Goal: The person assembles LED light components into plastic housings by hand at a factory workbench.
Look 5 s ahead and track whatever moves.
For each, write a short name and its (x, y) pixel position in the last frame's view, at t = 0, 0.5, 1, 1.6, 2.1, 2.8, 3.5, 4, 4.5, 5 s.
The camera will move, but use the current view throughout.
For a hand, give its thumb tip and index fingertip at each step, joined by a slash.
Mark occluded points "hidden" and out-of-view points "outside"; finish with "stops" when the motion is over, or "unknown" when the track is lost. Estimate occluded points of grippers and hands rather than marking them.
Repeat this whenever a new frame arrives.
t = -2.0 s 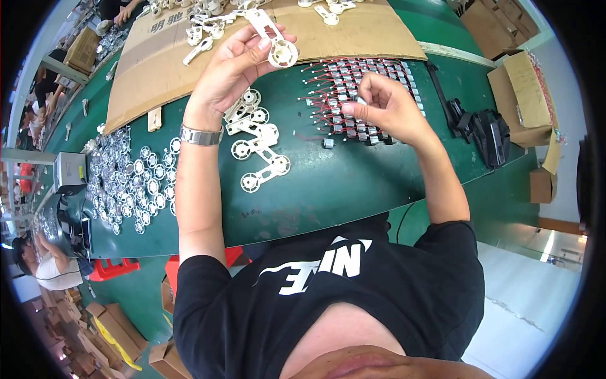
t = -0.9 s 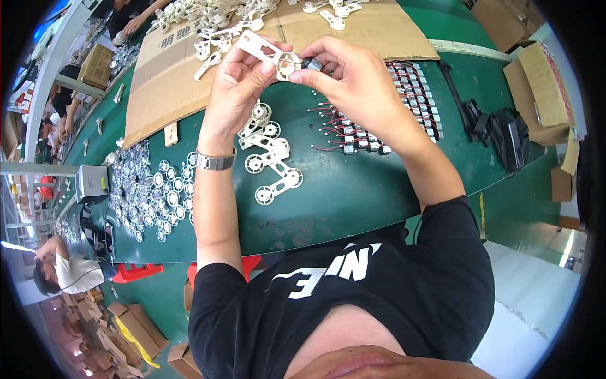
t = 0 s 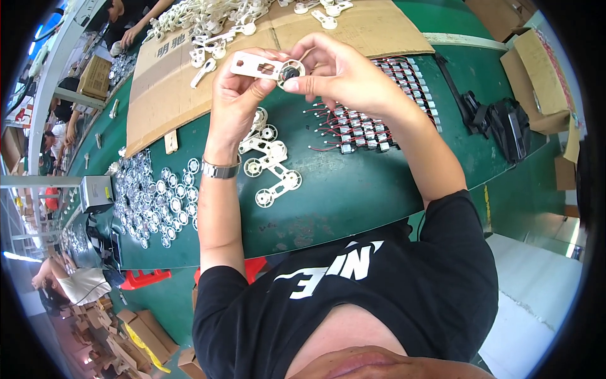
white plastic housing: (269, 69) (275, 76) (268, 71) (270, 73) (204, 55) (203, 69) stops
small wired LED component: (292, 74) (297, 82) (291, 80) (292, 79) (249, 71) (206, 67) stops
white plastic housing: (266, 148) (266, 148) (266, 148) (266, 148) (266, 148) (267, 149) (283, 93) (288, 87) (293, 82) (282, 86)
small wired LED component: (347, 148) (347, 148) (347, 148) (347, 148) (347, 148) (343, 153) (324, 103) (329, 97) (311, 77) (295, 78)
left hand: (272, 78)/(268, 56) (281, 89)/(278, 67) (275, 82)/(271, 63) (276, 84)/(274, 63) (206, 62)/(198, 47) (272, 165)/(275, 136) (276, 102)/(282, 84) (282, 97)/(286, 80) (288, 90)/(291, 72) (278, 96)/(280, 79)
right hand: (289, 85)/(289, 66) (291, 85)/(272, 73) (283, 80)/(268, 85) (286, 75)/(269, 73) (324, 111)/(328, 105) (345, 159)/(344, 149) (318, 110)/(319, 100) (323, 99)/(326, 96) (311, 83)/(307, 70) (311, 87)/(298, 77)

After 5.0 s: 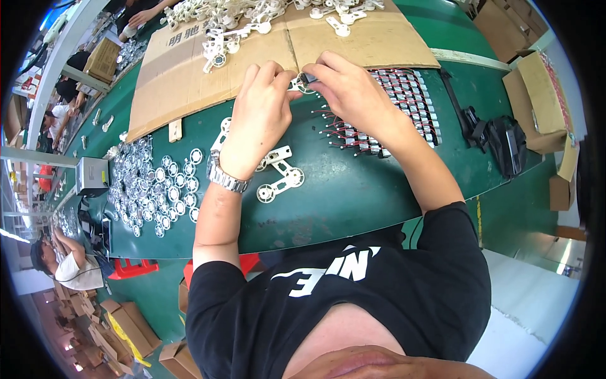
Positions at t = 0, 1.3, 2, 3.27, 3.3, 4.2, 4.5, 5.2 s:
white plastic housing: (296, 84) (300, 88) (317, 91) (307, 85) (307, 86) (305, 82) (236, 63) (224, 55)
small wired LED component: (309, 78) (305, 85) (322, 90) (311, 84) (310, 84) (310, 82) (245, 63) hidden
white plastic housing: (273, 157) (273, 157) (273, 157) (273, 157) (273, 157) (273, 157) (273, 157) (260, 123)
left hand: (291, 93)/(294, 77) (293, 95)/(295, 83) (301, 102)/(311, 82) (296, 97)/(305, 77) (295, 97)/(304, 77) (294, 92)/(300, 77) (237, 60)/(231, 48) (260, 128)/(258, 116)
right hand: (323, 88)/(312, 77) (319, 89)/(313, 79) (319, 96)/(308, 80) (313, 93)/(309, 78) (313, 93)/(309, 77) (311, 89)/(308, 85) (320, 105)/(320, 92) (391, 147)/(390, 146)

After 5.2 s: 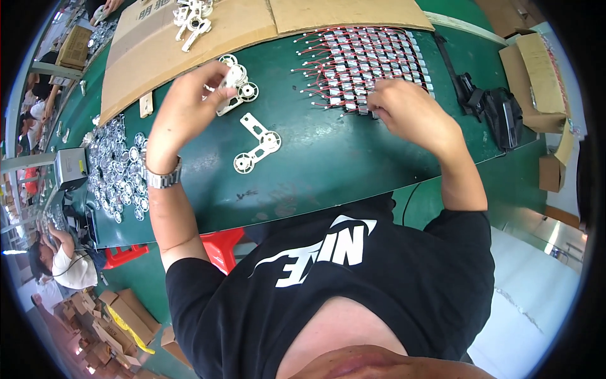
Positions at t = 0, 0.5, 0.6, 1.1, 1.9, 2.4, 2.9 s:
white plastic housing: (227, 83) (255, 29) (246, 25) (223, 16) (234, 14) (240, 15) (242, 21)
small wired LED component: (376, 113) (382, 122) (384, 122) (301, 38) (277, 22) (268, 20) (276, 28)
left hand: (232, 91)/(230, 79) (259, 20)/(271, 6) (252, 15)/(267, 2) (224, 8)/(234, 12) (236, 12)/(239, 21) (244, 16)/(246, 24) (249, 18)/(250, 31)
right hand: (381, 109)/(380, 108) (387, 130)/(384, 117) (386, 131)/(384, 120) (295, 46)/(303, 33) (274, 34)/(280, 25) (278, 27)/(276, 12) (279, 35)/(283, 18)

